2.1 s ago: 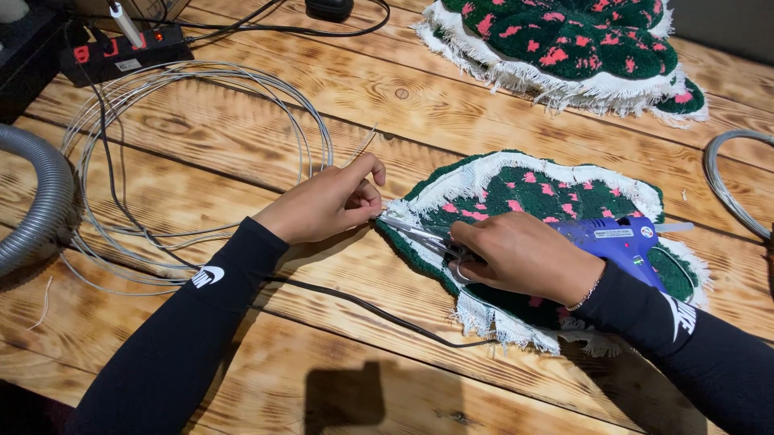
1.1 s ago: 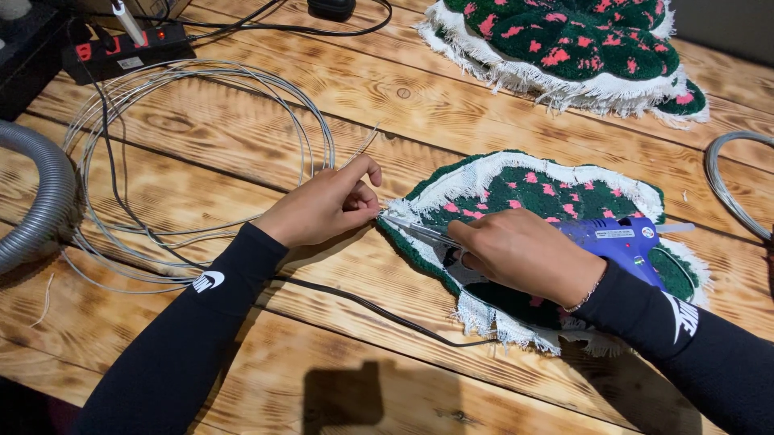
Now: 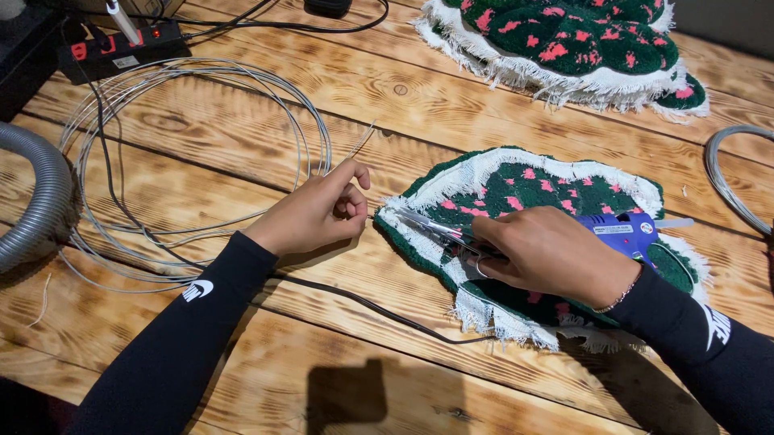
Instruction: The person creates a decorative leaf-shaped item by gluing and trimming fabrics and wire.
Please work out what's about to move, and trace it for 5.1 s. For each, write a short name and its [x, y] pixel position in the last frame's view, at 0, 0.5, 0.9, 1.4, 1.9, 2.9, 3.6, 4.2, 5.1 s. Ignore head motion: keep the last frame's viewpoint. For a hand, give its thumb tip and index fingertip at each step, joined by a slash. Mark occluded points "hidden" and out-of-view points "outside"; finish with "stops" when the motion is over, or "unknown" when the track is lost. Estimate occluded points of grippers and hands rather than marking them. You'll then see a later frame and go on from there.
small metal scissors: [445, 234] [446, 238] [439, 240] [443, 239] [463, 237] [460, 239] [471, 227] [469, 252] [469, 252]
white fabric scrap: hidden hidden hidden hidden [400, 208] [356, 235] [364, 234] [385, 178] [381, 63]
left hand: [365, 221]/[362, 192] [364, 233]/[363, 208] [376, 219]/[372, 212] [360, 232]/[356, 228] [393, 220]/[405, 195] [349, 244]/[363, 225] [363, 234]/[357, 230] [384, 170]/[387, 175] [355, 74]/[373, 78]
right hand: [477, 268]/[487, 242] [479, 273]/[487, 245] [467, 271]/[473, 243] [468, 269]/[478, 240] [486, 275]/[495, 245] [482, 276]/[496, 249] [476, 277]/[503, 256] [398, 214]/[395, 144] [381, 64]/[372, 69]

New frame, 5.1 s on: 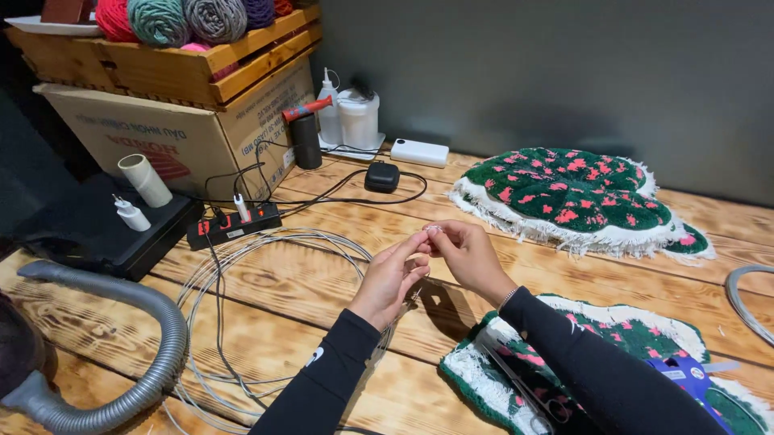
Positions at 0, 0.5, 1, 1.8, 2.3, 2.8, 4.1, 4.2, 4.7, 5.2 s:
white fabric scrap: [432, 230] [441, 240] [436, 250] hidden hidden hidden hidden hidden hidden hidden
white lidded plastic tub: [358, 120] [358, 120] [358, 120] [358, 120] [358, 120] [358, 120] [358, 120] [358, 120] [368, 128] [372, 128]
left hand: [415, 239]/[427, 240] [425, 241]/[437, 241] [397, 251]/[402, 250] [347, 265]/[364, 266] [340, 255]/[365, 252] [327, 257]/[356, 254] [356, 183]/[365, 191] [350, 178]/[361, 187] [358, 172]/[361, 179] [367, 179]/[362, 178]
right hand: [432, 230]/[423, 232] [453, 232]/[439, 232] [445, 245]/[433, 244] [417, 197]/[413, 203] [407, 189]/[400, 196] [473, 162]/[467, 174] [404, 176]/[396, 180] [398, 168]/[389, 170] [374, 133]/[385, 130] [360, 140]/[384, 117]

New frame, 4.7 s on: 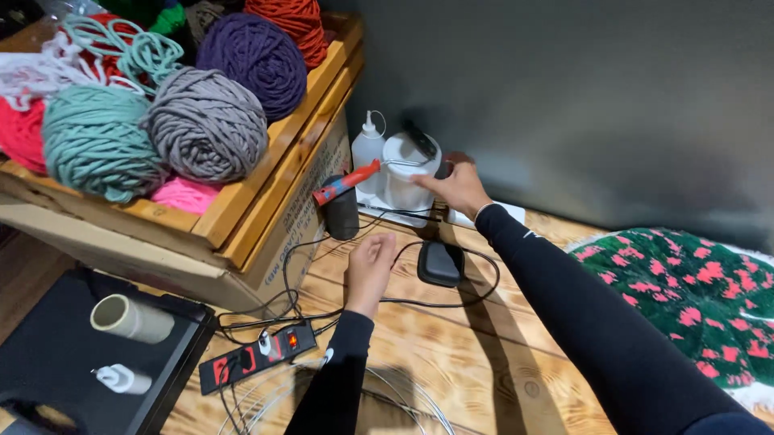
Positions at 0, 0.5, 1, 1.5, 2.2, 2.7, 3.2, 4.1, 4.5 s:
white fabric scrap: hidden hidden hidden hidden hidden hidden hidden [458, 223] [468, 236]
white rectangular tray: [397, 213] [397, 213] [398, 215] [389, 227] [393, 246] [407, 251] [391, 249] [398, 240] [402, 246]
white lidded plastic tub: [410, 169] [413, 165] [418, 164] [417, 168] [416, 174] [420, 177] [429, 174] stops
red-handled paint roller: [369, 170] [369, 170] [369, 170] [369, 170] [369, 170] [369, 170] [382, 164] [382, 153] [388, 141]
translucent squeeze bottle: [368, 155] [368, 155] [368, 155] [368, 155] [368, 155] [368, 155] [368, 190] [363, 164] [371, 180]
left hand: [391, 237]/[393, 241] [401, 237]/[392, 232] [394, 233]/[397, 217] [377, 250]/[384, 234] [387, 285]/[392, 274] [393, 224]/[356, 193] [380, 207]/[356, 189] [369, 171]/[346, 156] [377, 157]/[347, 130]
right hand: [418, 175]/[433, 164] [395, 180]/[432, 144] [401, 179]/[428, 147] [403, 180]/[434, 143] [404, 188]/[427, 153] [408, 193]/[430, 158] [415, 220]/[433, 225] [440, 224]/[442, 234] [445, 235]/[443, 243]

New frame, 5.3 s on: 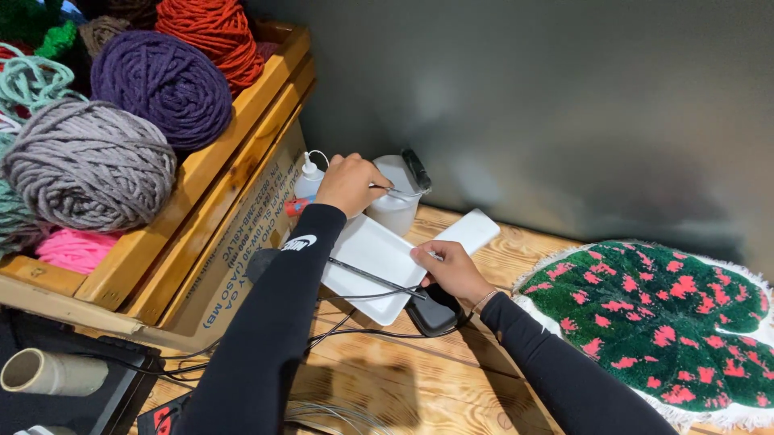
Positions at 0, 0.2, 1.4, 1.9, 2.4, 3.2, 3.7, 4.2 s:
white fabric scrap: hidden hidden [446, 246] [484, 250] [528, 254] [518, 301] hidden hidden
white rectangular tray: [373, 267] [373, 268] [370, 226] [387, 162] [467, 207] [459, 250] [476, 377] [518, 415]
red-handled paint roller: [357, 191] [357, 186] [317, 141] [317, 145] [342, 152] [340, 222] [352, 228] [352, 228]
left hand: [384, 190]/[389, 186] [391, 185]/[398, 178] [306, 151]/[307, 139] [297, 168]/[300, 154] [337, 172]/[339, 164] [360, 210]/[349, 195] [413, 344]/[402, 320] outside
right hand: [414, 252]/[410, 262] [414, 252]/[411, 262] [420, 244]/[417, 241] [424, 202]/[437, 192] [503, 255]/[513, 249] [498, 300]/[501, 292] [548, 389]/[539, 374] [589, 408]/[587, 395]

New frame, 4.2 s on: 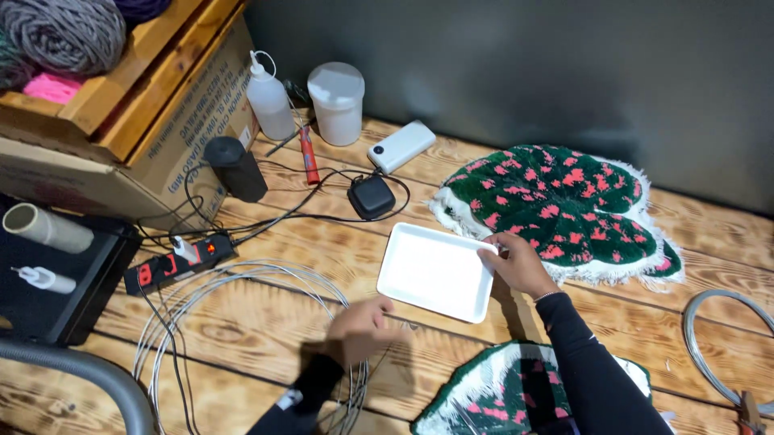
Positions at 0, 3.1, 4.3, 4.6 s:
white rectangular tray: [438, 272] [421, 294] stops

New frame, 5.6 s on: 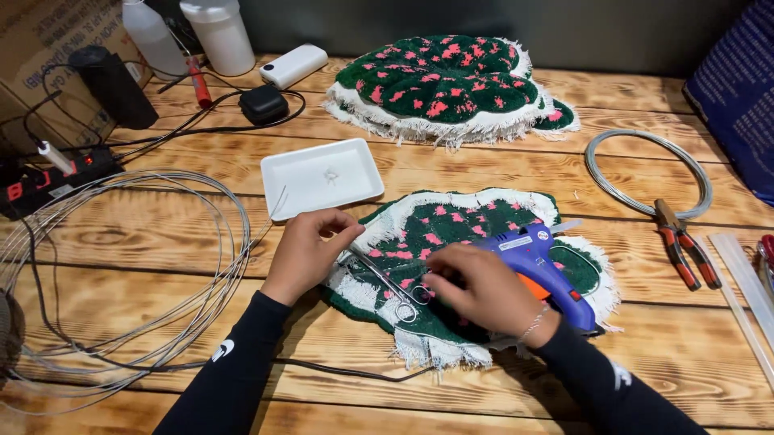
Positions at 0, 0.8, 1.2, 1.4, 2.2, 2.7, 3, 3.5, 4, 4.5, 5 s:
small metal scissors: [391, 286] [473, 245] [470, 262] [464, 271] [491, 301] [476, 335] [460, 345] [453, 347] stops
green and pink tufted leaf: [469, 272] [474, 263] [480, 266] [475, 263] [473, 261] [480, 260] [484, 260] [495, 259] [498, 260] stops
left hand: [361, 230]/[355, 230] [331, 269]/[333, 248] [341, 263]/[336, 244] [389, 301]/[394, 274] [401, 305]/[403, 299] [397, 312]/[407, 302] [403, 308]/[402, 303] [408, 303]/[405, 302] [405, 309]/[403, 302] [406, 305]/[403, 300] [407, 302]/[402, 298]
right hand: [427, 281]/[427, 268] [468, 262]/[458, 249] [464, 280]/[453, 266] [460, 312]/[452, 285] [510, 313]/[482, 325] [492, 375]/[510, 370] [472, 394]/[497, 366] [462, 390]/[481, 365] [465, 390]/[486, 368] [470, 383]/[482, 363] [454, 389]/[478, 364]

